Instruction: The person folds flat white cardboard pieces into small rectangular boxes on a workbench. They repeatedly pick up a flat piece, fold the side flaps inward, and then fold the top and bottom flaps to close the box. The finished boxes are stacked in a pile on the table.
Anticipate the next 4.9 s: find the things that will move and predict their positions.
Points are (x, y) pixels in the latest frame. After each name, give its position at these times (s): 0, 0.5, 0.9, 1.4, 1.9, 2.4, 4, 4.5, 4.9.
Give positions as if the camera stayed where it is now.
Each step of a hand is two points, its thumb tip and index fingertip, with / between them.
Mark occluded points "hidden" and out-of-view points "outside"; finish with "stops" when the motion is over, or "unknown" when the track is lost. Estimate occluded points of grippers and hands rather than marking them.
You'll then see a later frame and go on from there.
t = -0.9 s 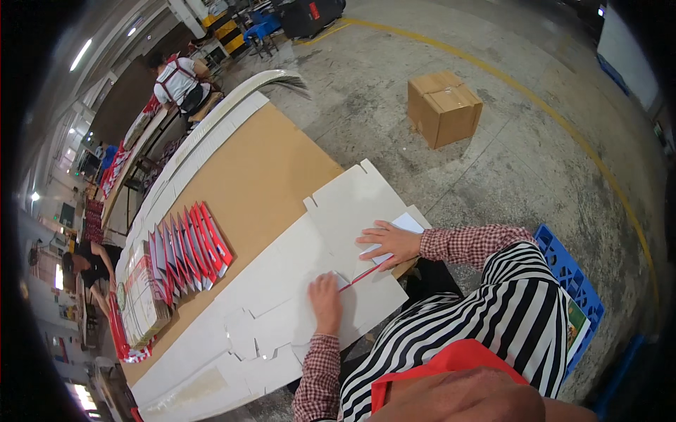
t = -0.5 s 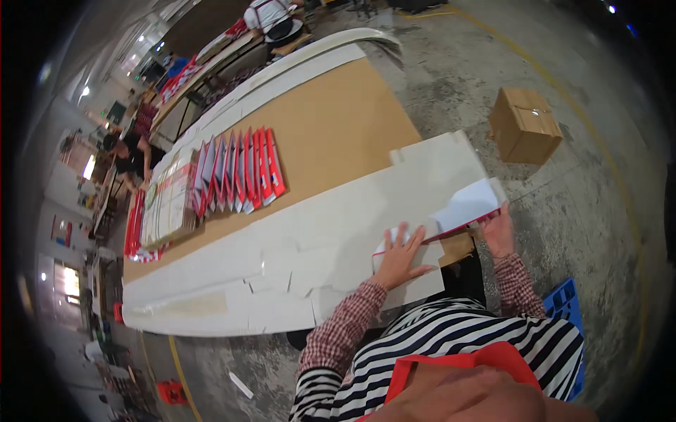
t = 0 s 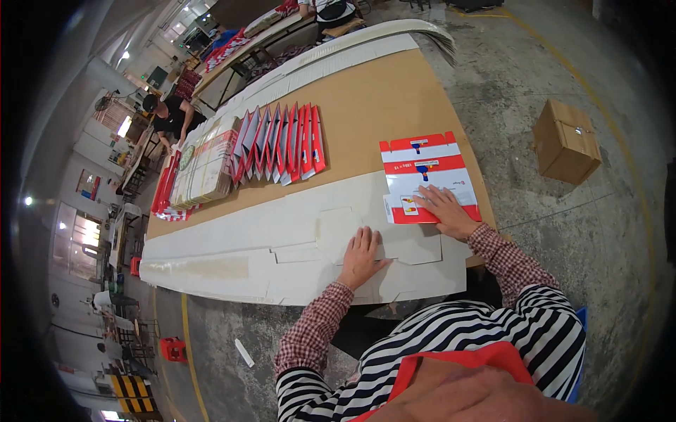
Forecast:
red and white folding carton: (428, 183) (420, 183) (426, 182) (426, 181) (427, 181) (426, 185) (395, 182) (392, 157) (384, 151)
left hand: (389, 260)/(375, 231) (380, 224)/(376, 219) (364, 232)/(355, 226) (360, 251)/(365, 232) (330, 234)/(305, 231) (370, 226)/(361, 215) (353, 204)/(354, 191) (368, 203)/(359, 187) (364, 214)/(344, 200)
right hand: (435, 223)/(416, 198) (432, 224)/(423, 195) (396, 229)/(389, 210) (386, 242)/(374, 224) (384, 243)/(376, 227) (389, 244)/(380, 227) (478, 164)/(468, 161) (380, 195)/(385, 182) (436, 128)/(427, 118)

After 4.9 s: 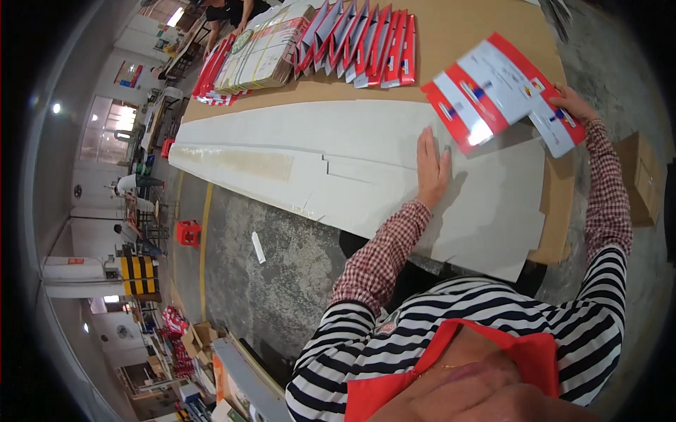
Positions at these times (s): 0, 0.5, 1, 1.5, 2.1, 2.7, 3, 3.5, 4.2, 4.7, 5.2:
red and white folding carton: (496, 95) (434, 40) (410, 79) stops
red and white folding carton: (489, 206) (489, 206) (486, 195) (520, 209) (548, 196) (553, 190) (563, 185) (551, 186) (514, 170) stops
left hand: (447, 153)/(430, 128) (462, 157)/(442, 129) (460, 154)/(446, 133) (480, 234)/(496, 216) (498, 227)/(509, 209) (515, 252)/(526, 214) (522, 267)/(534, 211) (462, 199)/(465, 184) (410, 214)/(421, 196) (395, 180)/(374, 178) (464, 213)/(460, 159)
right hand: (547, 97)/(540, 81) (432, 49)/(435, 37) (527, 265)/(506, 244) (578, 256)/(571, 242) (524, 235)/(527, 206) (592, 240)/(600, 229) (554, 207)/(558, 185) (541, 202)/(555, 169) (454, 206)/(449, 184) (453, 207)/(447, 186) (485, 209)/(482, 175)

